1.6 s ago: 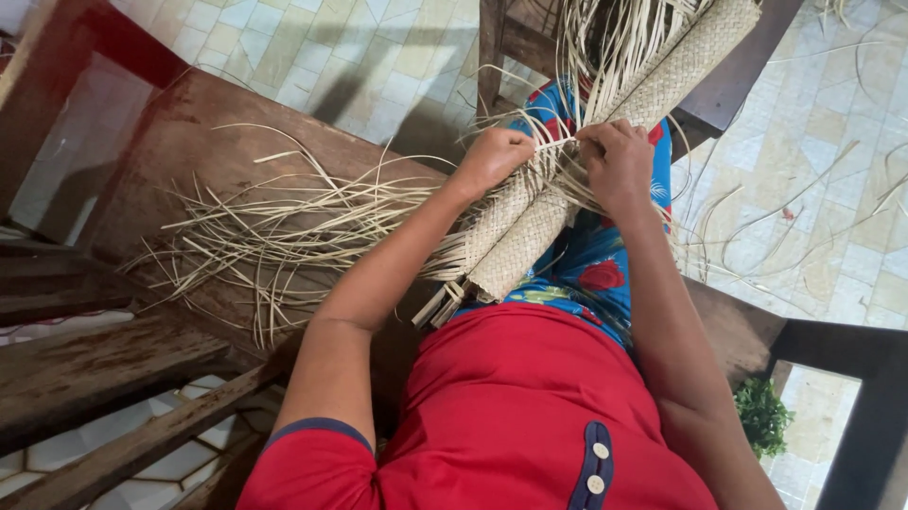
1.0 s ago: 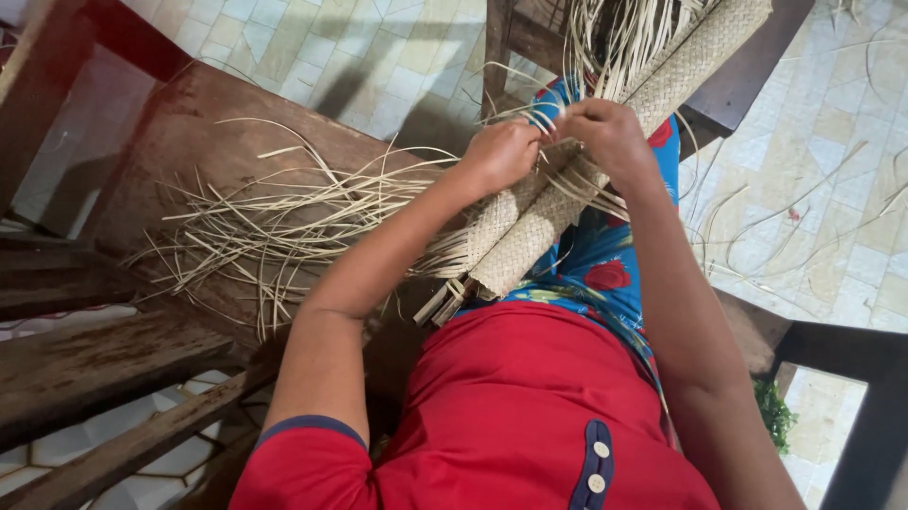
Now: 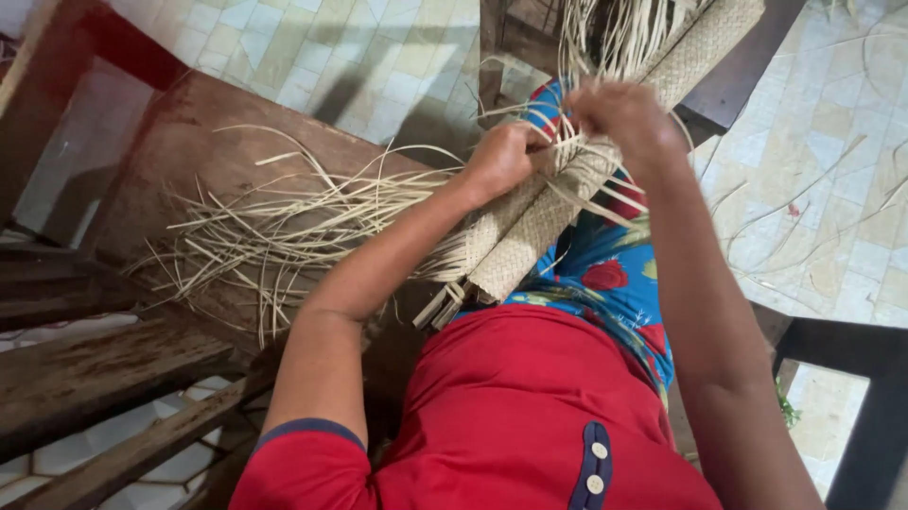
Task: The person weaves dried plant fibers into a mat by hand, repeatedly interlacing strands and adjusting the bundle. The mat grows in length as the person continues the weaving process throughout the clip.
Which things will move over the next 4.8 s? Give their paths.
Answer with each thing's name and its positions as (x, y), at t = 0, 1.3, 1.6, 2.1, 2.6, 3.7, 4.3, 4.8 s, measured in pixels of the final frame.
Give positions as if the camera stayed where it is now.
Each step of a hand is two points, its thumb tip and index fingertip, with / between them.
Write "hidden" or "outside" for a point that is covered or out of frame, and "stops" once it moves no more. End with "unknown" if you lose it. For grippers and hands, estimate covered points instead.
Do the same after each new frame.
left hand: (552, 149)/(551, 147) (548, 139)/(553, 139) (569, 131)/(547, 153) (544, 140)/(544, 146) (581, 126)/(566, 144) (585, 131)/(562, 147) (579, 145)/(575, 134) (565, 128)/(569, 132)
right hand: (576, 91)/(575, 115) (621, 100)/(607, 99) (586, 116)/(603, 132) (601, 92)/(607, 105) (595, 106)/(607, 111) (604, 123)/(633, 128) (592, 149)/(626, 152) (599, 109)/(605, 123)

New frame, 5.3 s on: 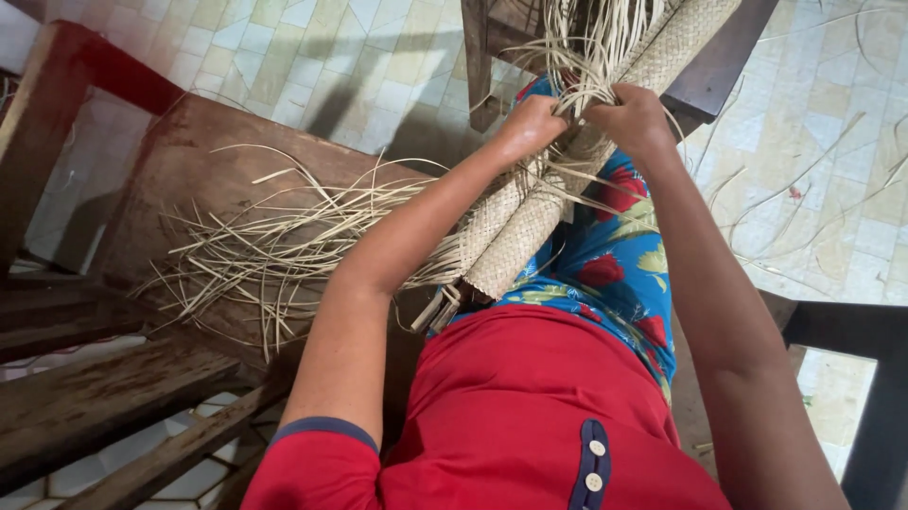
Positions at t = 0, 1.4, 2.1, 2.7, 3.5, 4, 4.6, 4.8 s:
rolled woven straw mat with loose fibers: (589, 147) (589, 148) (594, 150) (577, 160) (571, 178) (567, 199) stops
left hand: (560, 124)/(560, 133) outside (526, 292)/(507, 242) (470, 295)/(483, 275) (494, 291)/(469, 269) (474, 320)/(463, 304) (501, 173)/(487, 192) (525, 148)/(519, 167)
right hand: (591, 110)/(598, 120) (683, 255)/(681, 259) (662, 215)/(696, 188) (647, 212)/(653, 207) (592, 167)/(602, 176) (577, 186)/(582, 196) (588, 188)/(620, 178) (599, 185)/(624, 167)

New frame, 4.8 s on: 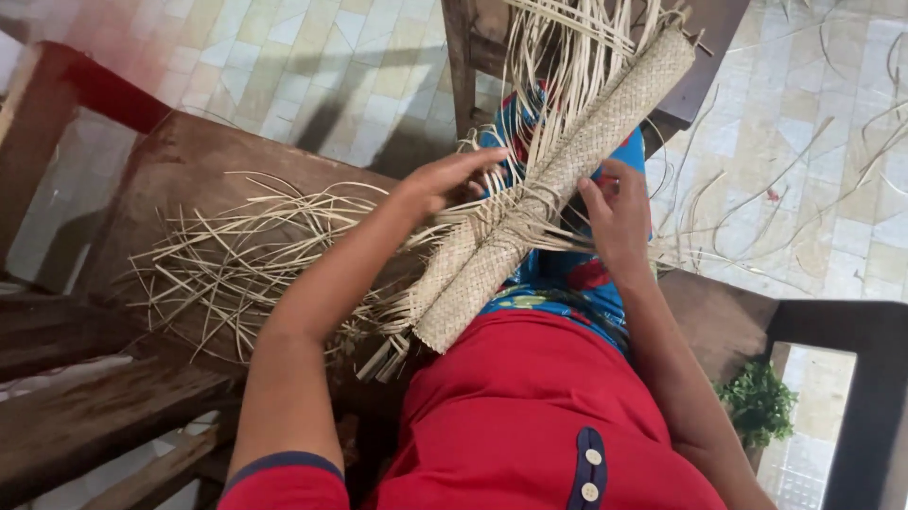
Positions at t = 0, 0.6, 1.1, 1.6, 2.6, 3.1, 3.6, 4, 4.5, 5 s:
left hand: (508, 147)/(504, 167) (522, 169)/(510, 176) (492, 170)/(502, 164) (171, 203)/(181, 198) (504, 179)/(493, 182) (510, 185)/(498, 182) (480, 181)/(475, 196) (484, 190)/(492, 191) (489, 192)/(484, 197) (500, 192)/(494, 195)
right hand: (581, 181)/(604, 163) (531, 171)/(531, 169) (513, 137)/(505, 116) (518, 182)/(519, 179) (519, 180)/(514, 174) (521, 185)/(518, 172) (524, 184)/(519, 175) (517, 169)/(518, 168) (506, 177)/(509, 179) (516, 196)/(518, 208)

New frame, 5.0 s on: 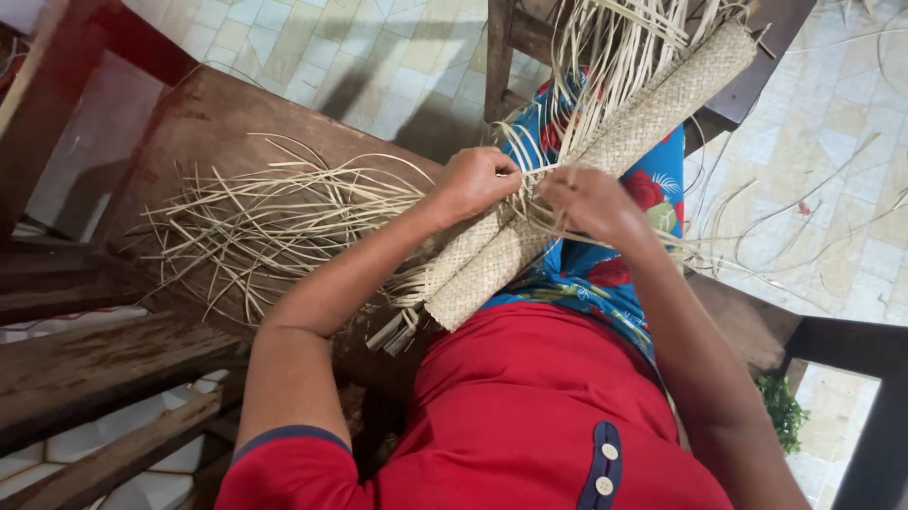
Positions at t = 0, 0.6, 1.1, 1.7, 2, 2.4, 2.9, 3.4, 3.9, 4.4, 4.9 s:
left hand: (528, 179)/(521, 181) (529, 186)/(527, 175) (531, 173)/(526, 181) (535, 180)/(533, 174) (536, 173)/(532, 171) (537, 176)/(520, 177) (542, 172)/(532, 172) (544, 164)/(530, 181) (550, 179)/(536, 189) (553, 175)/(538, 180) (555, 170)/(546, 180)
right hand: (547, 184)/(546, 197) (560, 112)/(565, 124) (562, 156)/(572, 167) (570, 107)/(573, 133) (557, 151)/(560, 161) (542, 190)/(567, 190) (564, 146)/(567, 152) (557, 154)/(577, 154) (551, 185)/(578, 183) (568, 139)/(590, 149) (577, 179)/(612, 184)

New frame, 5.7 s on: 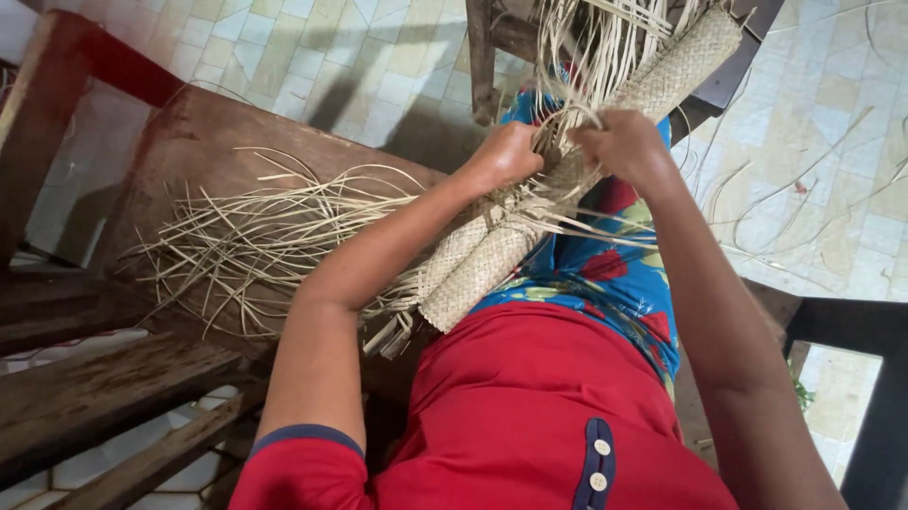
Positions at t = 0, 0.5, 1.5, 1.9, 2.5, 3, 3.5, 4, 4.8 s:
rolled woven straw mat with loose fibers: (569, 173) (568, 173) (584, 156) (581, 155) (581, 159) (582, 162) (584, 163) (582, 161) (582, 107)
right hand: (581, 134)/(586, 144) (606, 123)/(677, 77) (672, 236)/(669, 272) (744, 250)/(768, 232) (609, 178)/(608, 160) (524, 164)/(518, 157) (521, 158)/(516, 158) (628, 92)/(624, 98) (604, 57)/(595, 73)

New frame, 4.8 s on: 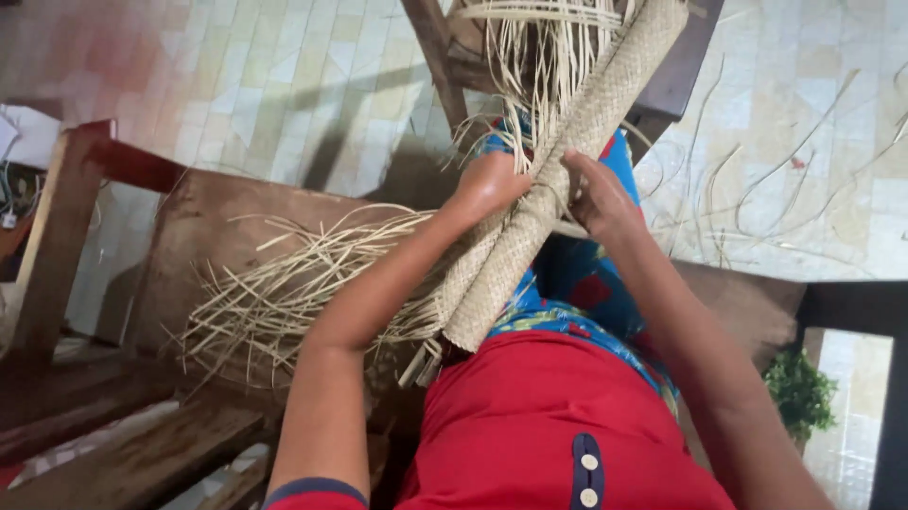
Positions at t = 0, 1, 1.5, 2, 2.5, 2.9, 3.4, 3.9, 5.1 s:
rolled woven straw mat with loose fibers: (553, 181) (576, 177) (579, 178) (576, 172) (575, 179) (574, 174) (580, 162) stops
left hand: (539, 182)/(517, 187) (559, 162)/(536, 181) (549, 167)/(540, 166) (553, 154)/(537, 178) (549, 159)/(538, 151) (541, 166)/(535, 155) (521, 166)/(506, 137) (226, 252)/(227, 247) (501, 172)/(505, 176)
right hand: (566, 152)/(560, 160) (588, 149)/(586, 158) (602, 139)/(658, 95) (604, 213)/(612, 211) (721, 246)/(721, 242) (559, 159)/(562, 157) (465, 148)/(471, 160) (538, 152)/(538, 149) (503, 127)/(514, 132)

